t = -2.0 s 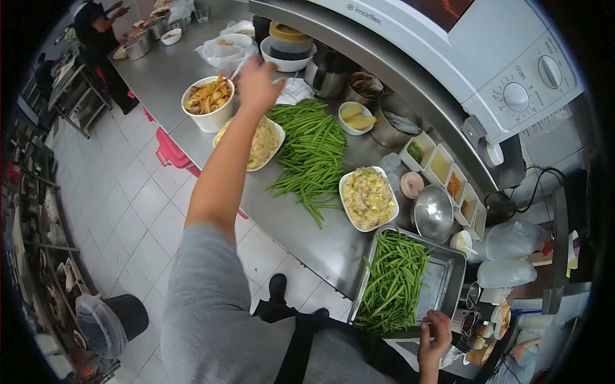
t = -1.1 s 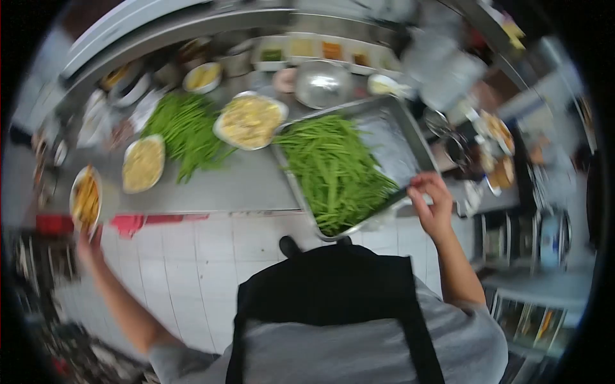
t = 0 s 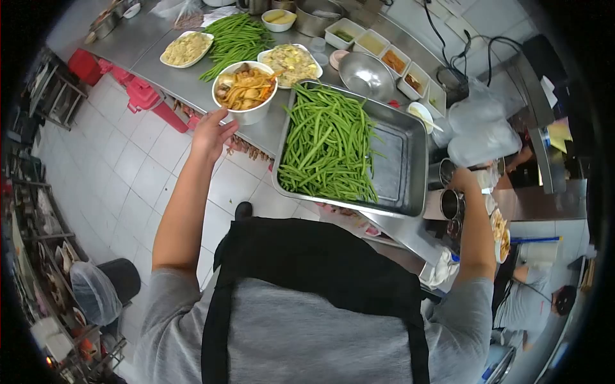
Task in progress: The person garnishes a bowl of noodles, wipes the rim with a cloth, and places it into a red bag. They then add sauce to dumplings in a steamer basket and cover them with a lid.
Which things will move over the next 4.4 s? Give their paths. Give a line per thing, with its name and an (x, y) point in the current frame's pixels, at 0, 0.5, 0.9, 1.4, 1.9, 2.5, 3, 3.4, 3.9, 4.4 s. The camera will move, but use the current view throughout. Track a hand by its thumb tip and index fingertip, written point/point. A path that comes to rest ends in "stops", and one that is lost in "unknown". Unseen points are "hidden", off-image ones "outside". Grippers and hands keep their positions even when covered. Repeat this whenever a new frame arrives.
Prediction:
white paper bowl of noodles: (245, 91) (247, 89) (247, 89) (247, 89) (247, 89) (247, 89) (247, 89) (248, 87) (203, 82) (207, 83)
metal tongs: hidden (436, 122) (292, 83) (267, 65) (244, 59) hidden hidden hidden hidden hidden
white wiping cloth: (442, 269) (442, 269) (442, 269) (442, 269) (442, 269) (449, 267) (455, 265) (456, 274) (328, 168) (227, 90)
left hand: (223, 109)/(226, 111) (199, 99)/(202, 97) (207, 99)/(212, 94) (202, 95)/(209, 90) (197, 96)/(204, 91) (222, 116)/(225, 115) (226, 106)/(227, 108) (223, 100)/(220, 99) (189, 66)/(185, 67) (210, 56)/(208, 54)
right hand: (450, 185)/(458, 181) (450, 140)/(455, 145) (298, 89)/(313, 94) (273, 67)/(287, 66) (249, 63)/(266, 64) (462, 178)/(468, 181) (439, 271)/(453, 274) (472, 285)/(474, 287) (388, 117)/(387, 113) (220, 55)/(219, 48)

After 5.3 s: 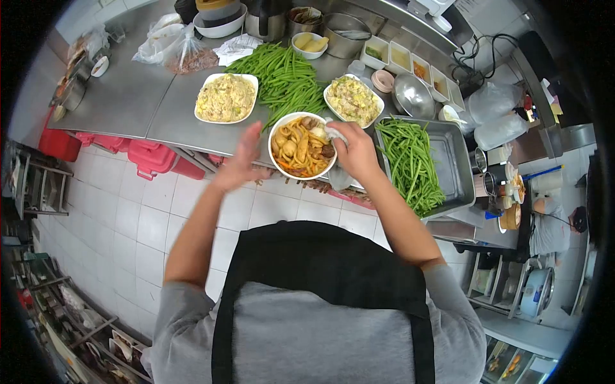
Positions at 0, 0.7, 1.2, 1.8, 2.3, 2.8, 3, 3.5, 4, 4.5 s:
white paper bowl of noodles: (303, 146) (312, 134) (323, 136) (324, 130) (319, 130) stops
white wiping cloth: (337, 158) (343, 162) (349, 170) (350, 177) (515, 224) (478, 204) (478, 202) (477, 211) stops
left hand: (271, 171)/(256, 125) (322, 165)/(285, 121) (336, 167)/(299, 127) (337, 162)/(299, 126) (313, 177)/(288, 156) (373, 200)/(363, 188) (385, 200)/(378, 190) (383, 184)/(374, 170) (395, 186)/(369, 149) (422, 176)/(417, 155)
right hand: (339, 138)/(332, 124) (347, 148)/(346, 139) (350, 157)/(352, 147) (355, 164)/(355, 155) (532, 240)/(531, 225) (468, 212)/(476, 205) (472, 213)/(476, 206) unknown

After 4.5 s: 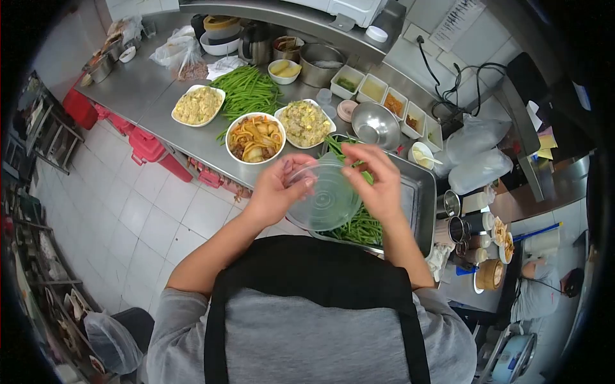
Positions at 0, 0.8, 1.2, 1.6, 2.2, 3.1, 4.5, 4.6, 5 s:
white paper bowl of noodles: (256, 140) (256, 140) (259, 139) (260, 142) (257, 147) (263, 149) (262, 155) stops
clear round plastic lid: (323, 196) (246, 136) (255, 137) (256, 139) (253, 144) (261, 147) (259, 152) stops
left hand: (311, 182)/(313, 162) (221, 129)/(221, 120) (231, 124)/(235, 116) (231, 127)/(235, 120) (245, 134)/(249, 114) (258, 131)/(262, 119) (250, 125)/(257, 120) (250, 126)/(257, 122) (251, 128)/(256, 126)
right hand: (347, 169)/(346, 150) (250, 115)/(249, 107) (265, 115)/(257, 110) (271, 126)/(261, 115) (258, 143)/(267, 117) (282, 140)/(282, 130) (279, 134)/(275, 126) (279, 133)/(275, 125) (272, 136)/(269, 130)

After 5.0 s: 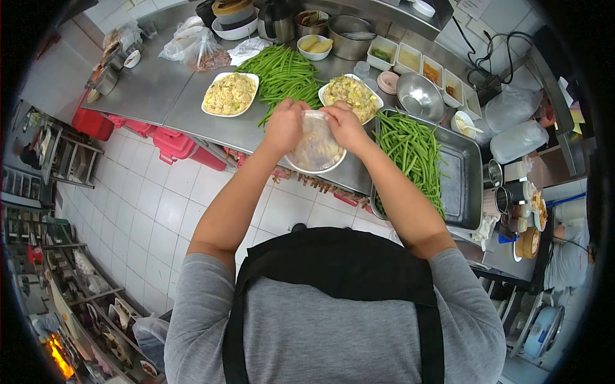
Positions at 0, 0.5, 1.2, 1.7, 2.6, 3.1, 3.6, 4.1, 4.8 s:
white paper bowl of noodles: (315, 143) (315, 149) (318, 154) (320, 155) (323, 156) (322, 146) (322, 140) (321, 135) (321, 124)
clear round plastic lid: (315, 141) (315, 146) (317, 151) (320, 152) (323, 153) (321, 144) (320, 140) (320, 134) (327, 124)
left hand: (302, 113)/(306, 109) (302, 118)/(301, 118) (309, 121)/(307, 119) (307, 123)/(308, 121) (310, 123)/(309, 121) (303, 120)/(310, 114) (312, 172)/(322, 143) (320, 170)/(327, 121) (328, 152)/(329, 103)
right hand: (326, 118)/(320, 112) (327, 122)/(324, 117) (331, 125)/(330, 121) (332, 125)/(334, 121) (334, 126)/(330, 120) (309, 162)/(321, 123) (324, 176)/(322, 169) (350, 122)/(350, 103) (536, 185)/(534, 189)

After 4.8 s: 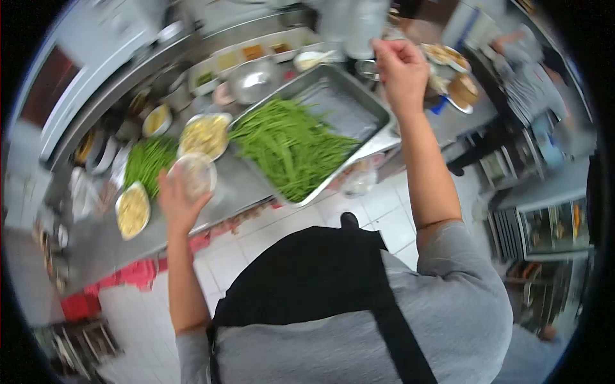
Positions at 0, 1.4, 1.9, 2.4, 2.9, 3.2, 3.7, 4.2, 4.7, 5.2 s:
strip of clear tape: hidden hidden (483, 112) (207, 151) (190, 182) hidden hidden hidden hidden hidden
red plastic bag: hidden hidden hidden hidden hidden hidden hidden (387, 162) (410, 169) (408, 173)
left hand: (209, 195)/(177, 164) (449, 104)/(445, 110) (481, 115)/(479, 108) (148, 201)/(128, 220) (168, 208)/(164, 208) (180, 228)/(176, 222) (325, 235)/(321, 227) (387, 185)/(385, 185) (410, 187)/(404, 181) (404, 184)/(399, 181)
right hand: (374, 42)/(377, 48) (478, 162)/(480, 153) (461, 156)/(456, 145) (235, 130)/(224, 109) (197, 154)/(199, 140) (246, 212)/(231, 198) (385, 167)/(383, 167) (394, 169)/(394, 166) (423, 184)/(423, 174) (411, 170)/(413, 166)

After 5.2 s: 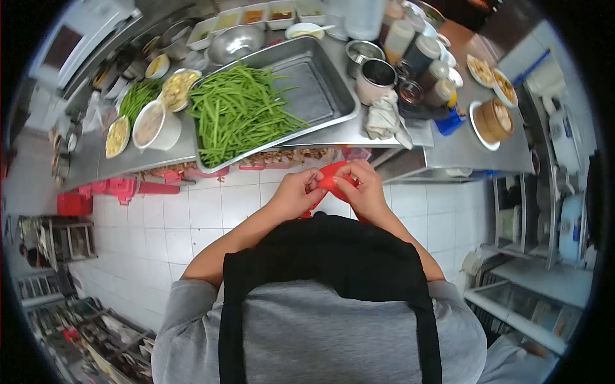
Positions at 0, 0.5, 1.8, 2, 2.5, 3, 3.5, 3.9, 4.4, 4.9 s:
white paper bowl of noodles: (157, 127) (157, 127) (157, 127) (157, 127) (157, 127) (151, 143) (123, 151) (138, 143) (129, 145) (88, 154)
clear round plastic lid: (149, 124) (149, 124) (149, 124) (149, 124) (149, 124) (146, 143) (122, 148) (136, 143) (128, 142) (88, 152)
red plastic bag: (333, 180) (299, 197) (168, 206) (147, 221) (125, 206) (77, 164) (114, 172) (129, 173) (127, 170) (88, 151)
left hand: (324, 191)/(321, 185) (286, 185)/(290, 181) (142, 244)/(133, 224) (130, 222)/(117, 219) (103, 226)/(102, 207) (73, 188)/(57, 173) (112, 182)/(107, 147) (123, 187)/(122, 156) (116, 180)/(111, 151) (61, 130)/(61, 112)
right hand: (336, 178)/(342, 174) (303, 187)/(299, 179) (192, 118)/(175, 93) (142, 213)/(123, 207) (152, 185)/(146, 166) (157, 152)/(161, 148) (130, 163)/(136, 147) (153, 152)/(155, 149) (152, 123)/(151, 106) (79, 121)/(87, 101)

